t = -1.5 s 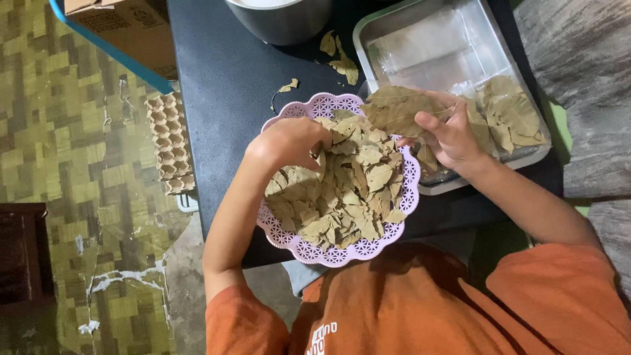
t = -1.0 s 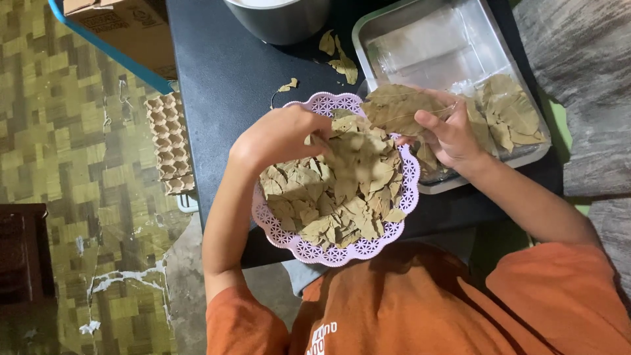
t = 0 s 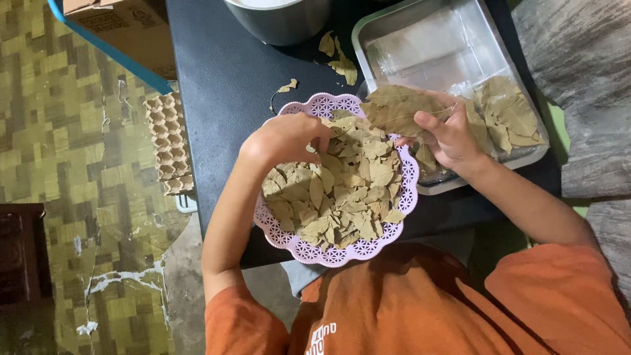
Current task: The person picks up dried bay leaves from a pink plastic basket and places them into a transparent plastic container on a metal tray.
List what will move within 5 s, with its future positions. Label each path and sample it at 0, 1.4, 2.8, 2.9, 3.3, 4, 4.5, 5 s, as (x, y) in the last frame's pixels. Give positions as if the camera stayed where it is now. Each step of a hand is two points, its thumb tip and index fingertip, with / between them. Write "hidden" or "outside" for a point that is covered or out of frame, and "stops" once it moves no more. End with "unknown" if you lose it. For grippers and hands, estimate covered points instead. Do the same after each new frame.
dried bay leaf: hidden (330, 94) (365, 106) (359, 102) (360, 108) (392, 112) hidden hidden
left hand: (316, 164)/(320, 152) (312, 94)/(316, 90) (346, 114)/(351, 104) (337, 110)/(342, 100) (342, 112)/(347, 105) (359, 144)/(373, 123) (359, 143)/(373, 131) (362, 142)/(374, 129)

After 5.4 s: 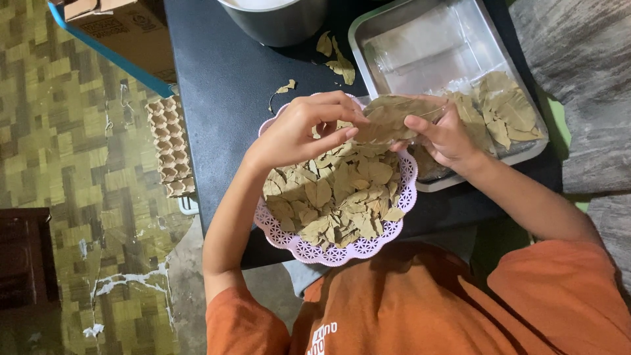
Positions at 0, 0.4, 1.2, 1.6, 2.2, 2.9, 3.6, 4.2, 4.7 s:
clear plastic bag of bay leaves: (398, 118) (398, 116) (399, 113) (399, 114) (400, 116) (399, 118) (399, 117) (400, 115) (404, 104)
left hand: (356, 131)/(368, 125) (350, 125)/(366, 112) (357, 125)/(359, 124) (357, 131)/(363, 122) (362, 140)/(372, 123) (362, 145)/(367, 134) (367, 153)/(374, 136) (352, 130)/(355, 125) (318, 158)/(318, 153)
right hand: (405, 120)/(398, 103) (406, 117)/(399, 104) (408, 114)/(401, 101) (407, 114)/(402, 102) (406, 116)/(401, 105) (406, 116)/(401, 106) (403, 116)/(396, 104) (406, 114)/(402, 109) (412, 103)/(407, 106)

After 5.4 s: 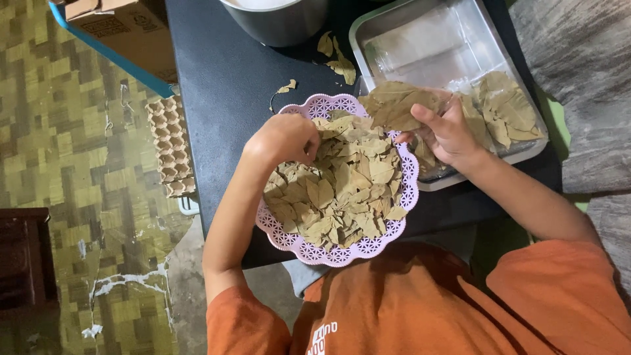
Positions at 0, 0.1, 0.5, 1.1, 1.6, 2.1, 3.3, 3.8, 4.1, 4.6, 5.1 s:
dried bay leaf: hidden hidden (337, 125) (321, 89) (353, 111) (332, 96) (366, 120) (375, 123) hidden hidden hidden
left hand: (308, 163)/(312, 157) (308, 161)/(312, 156) (321, 128)/(317, 119) (303, 71)/(308, 71) (332, 101)/(346, 86) (317, 90)/(325, 83) (341, 115)/(345, 110) (355, 122)/(356, 117) (357, 122)/(361, 124) (357, 127)/(360, 128) (346, 121)/(348, 118)

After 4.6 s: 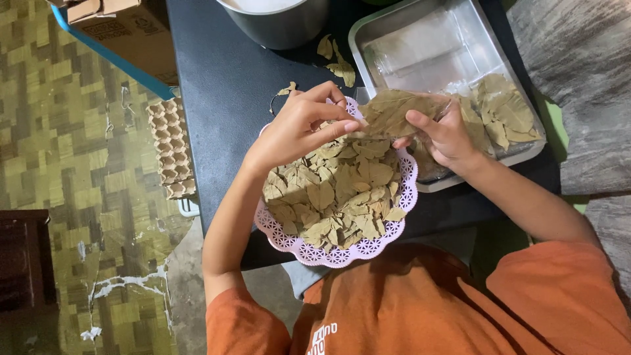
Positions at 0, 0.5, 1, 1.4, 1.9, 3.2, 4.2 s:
small dried bay leaf: hidden hidden hidden hidden hidden (322, 110) (360, 117)
left hand: (357, 128)/(359, 129) (345, 122)/(347, 119) (311, 146)/(325, 139) (310, 146)/(321, 137) (309, 147)/(308, 144) (309, 103)/(319, 96) (345, 115)/(344, 105)

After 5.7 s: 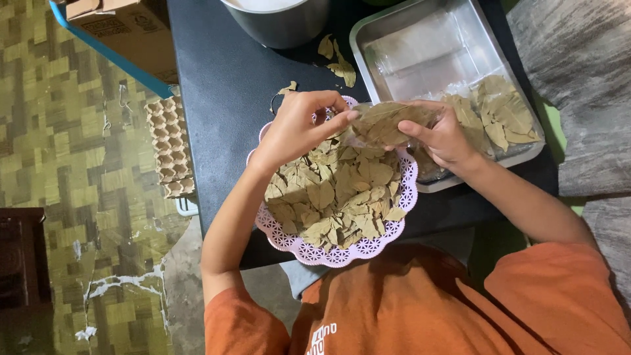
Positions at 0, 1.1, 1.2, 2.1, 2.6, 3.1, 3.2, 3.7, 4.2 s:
clear plastic bag of bay leaves: (389, 125) (386, 130) (386, 131) (389, 125) (391, 131) (400, 177) (431, 154) (505, 137) (513, 124)
left hand: (352, 116)/(352, 120) (351, 131)/(352, 131) (352, 127)/(350, 130) (359, 131)/(358, 128) (350, 129)/(351, 128) (367, 148)/(368, 142) (363, 143)/(370, 134) (349, 131)/(354, 122) (344, 131)/(350, 120)
right hand: (400, 126)/(398, 108) (401, 128)/(393, 111) (400, 131)/(392, 113) (395, 128)/(396, 105) (446, 117)/(416, 82) (405, 141)/(400, 129) (436, 118)/(431, 108) (494, 113)/(513, 87) (508, 109)/(530, 80)

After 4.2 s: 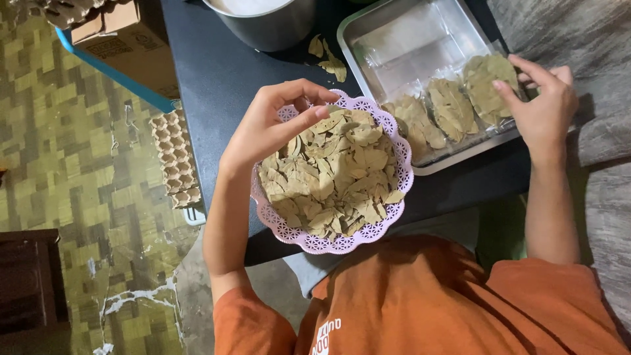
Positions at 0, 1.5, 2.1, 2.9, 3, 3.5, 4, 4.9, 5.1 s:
empty clear plastic bag: hidden (395, 62) (402, 58) (355, 95) (357, 97) (361, 124) (364, 95) stops
left hand: (330, 110)/(336, 102) (299, 106)/(305, 109) (304, 110)/(310, 108) (334, 122)/(334, 102) (334, 117)/(331, 116) (334, 129)/(317, 134) (315, 96)/(331, 107) (343, 102)/(338, 113) (330, 88)/(333, 106)
right hand: (497, 88)/(515, 57) (392, 53)/(388, 53) (401, 48)/(402, 38) (364, 88)/(368, 71) (369, 80)/(377, 71) (379, 95)/(381, 97) (404, 68)/(401, 72) (412, 75)/(404, 80) (415, 69)/(406, 74)

